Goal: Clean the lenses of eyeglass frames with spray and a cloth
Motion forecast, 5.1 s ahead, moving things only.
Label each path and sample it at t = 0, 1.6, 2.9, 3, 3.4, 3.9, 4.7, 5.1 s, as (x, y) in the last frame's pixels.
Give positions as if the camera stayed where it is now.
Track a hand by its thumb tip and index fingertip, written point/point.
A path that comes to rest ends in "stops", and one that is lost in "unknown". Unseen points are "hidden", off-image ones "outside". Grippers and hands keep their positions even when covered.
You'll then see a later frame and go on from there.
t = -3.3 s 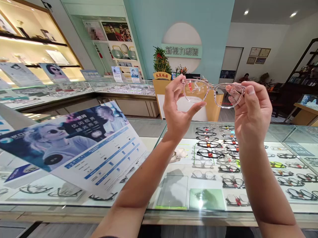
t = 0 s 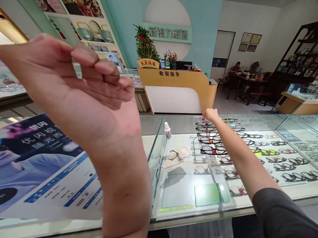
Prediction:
beige cleaning cloth: (176, 156) hidden (311, 163) stops
glass display case door: hidden (203, 192) outside outside outside outside outside outside
dark round eyeglasses: hidden hidden (229, 234) outside (208, 195) (211, 192) stops
black eyeglasses with red tag: hidden (246, 147) (246, 147) (246, 147) (246, 147) (246, 147) (241, 142) outside
left hand: (50, 28)/(74, 61) (179, 207)/(181, 208) outside outside outside outside outside outside

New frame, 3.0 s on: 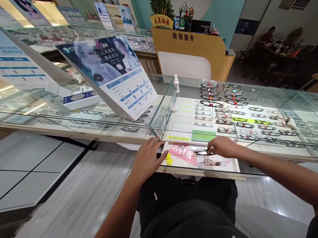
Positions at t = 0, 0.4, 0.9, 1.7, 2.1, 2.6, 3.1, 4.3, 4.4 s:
dark round eyeglasses: (204, 152) (200, 136) (203, 135) stops
black eyeglasses with red tag: (236, 102) (236, 102) (236, 102) (235, 101) (199, 155) (202, 125) stops
left hand: (166, 150)/(164, 144) (167, 151)/(164, 146) (166, 151)/(164, 147) (163, 154)/(161, 158) (163, 155)/(160, 160) (161, 156)/(156, 160) (161, 155)/(156, 159) (160, 150)/(158, 154) (161, 150)/(158, 154)
right hand: (211, 148)/(209, 150) (204, 136)/(206, 138) (202, 146)/(202, 148) (238, 100)/(236, 100) (208, 151)/(208, 153) (206, 125)/(206, 127) (204, 126)/(205, 126) (235, 96)/(233, 97) (234, 97)/(233, 97)

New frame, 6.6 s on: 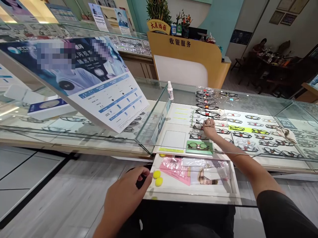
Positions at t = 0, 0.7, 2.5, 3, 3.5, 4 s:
right hand: (205, 129)/(203, 127) (201, 130)/(201, 130) (218, 104)/(215, 107) (230, 97)/(228, 98) (228, 99)/(227, 100) (222, 98)/(221, 103)

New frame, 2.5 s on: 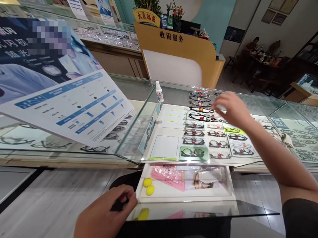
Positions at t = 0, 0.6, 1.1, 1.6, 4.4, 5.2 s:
right hand: (213, 108)/(210, 110) (226, 98)/(223, 99) (224, 100)/(223, 101) (219, 102)/(217, 107) unknown

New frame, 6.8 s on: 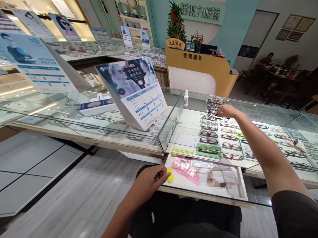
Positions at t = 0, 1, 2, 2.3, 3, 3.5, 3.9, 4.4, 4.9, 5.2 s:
bunch of black round eyeglasses: (216, 112) (186, 146) (183, 140) stops
left hand: (170, 171)/(162, 180) (165, 166)/(157, 177) (166, 167)/(159, 176) (166, 167)/(160, 175) (166, 165)/(160, 174) (166, 167)/(160, 175) (163, 171)/(160, 177) (162, 165)/(157, 178) (160, 163)/(155, 176) (164, 164)/(158, 174)
right hand: (217, 116)/(217, 117) (188, 151)/(189, 152) (182, 143)/(185, 142) (183, 140)/(186, 140) (182, 140)/(185, 139) (183, 143)/(184, 145) (180, 172)/(181, 173) (219, 105)/(218, 107) (216, 109)/(216, 109) (216, 108)/(216, 108)

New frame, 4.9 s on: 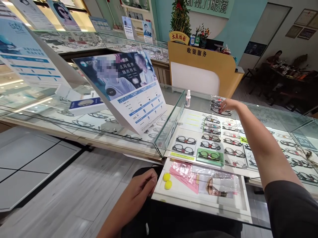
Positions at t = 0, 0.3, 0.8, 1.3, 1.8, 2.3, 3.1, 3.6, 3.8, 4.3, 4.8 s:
bunch of black eyeglasses: (219, 109) (220, 109) (191, 181) (186, 169) (193, 126) (189, 126) stops
left hand: (156, 175)/(150, 190) (160, 176)/(153, 188) (159, 176)/(155, 187) (160, 173)/(155, 184) (166, 169)/(155, 154) (170, 160)/(157, 142) (169, 160)/(156, 141) (169, 159)/(156, 141) (169, 159)/(156, 141) (169, 159)/(156, 142) (168, 163)/(155, 145)
right hand: (221, 111)/(220, 111) (221, 111)/(221, 111) (201, 177)/(201, 176) (189, 173)/(189, 174) (192, 131)/(193, 132) (190, 132)/(190, 133) (189, 130)/(190, 129) (187, 128)/(189, 128) (188, 128)/(189, 127) (187, 128)/(189, 128) (176, 142)/(177, 144)

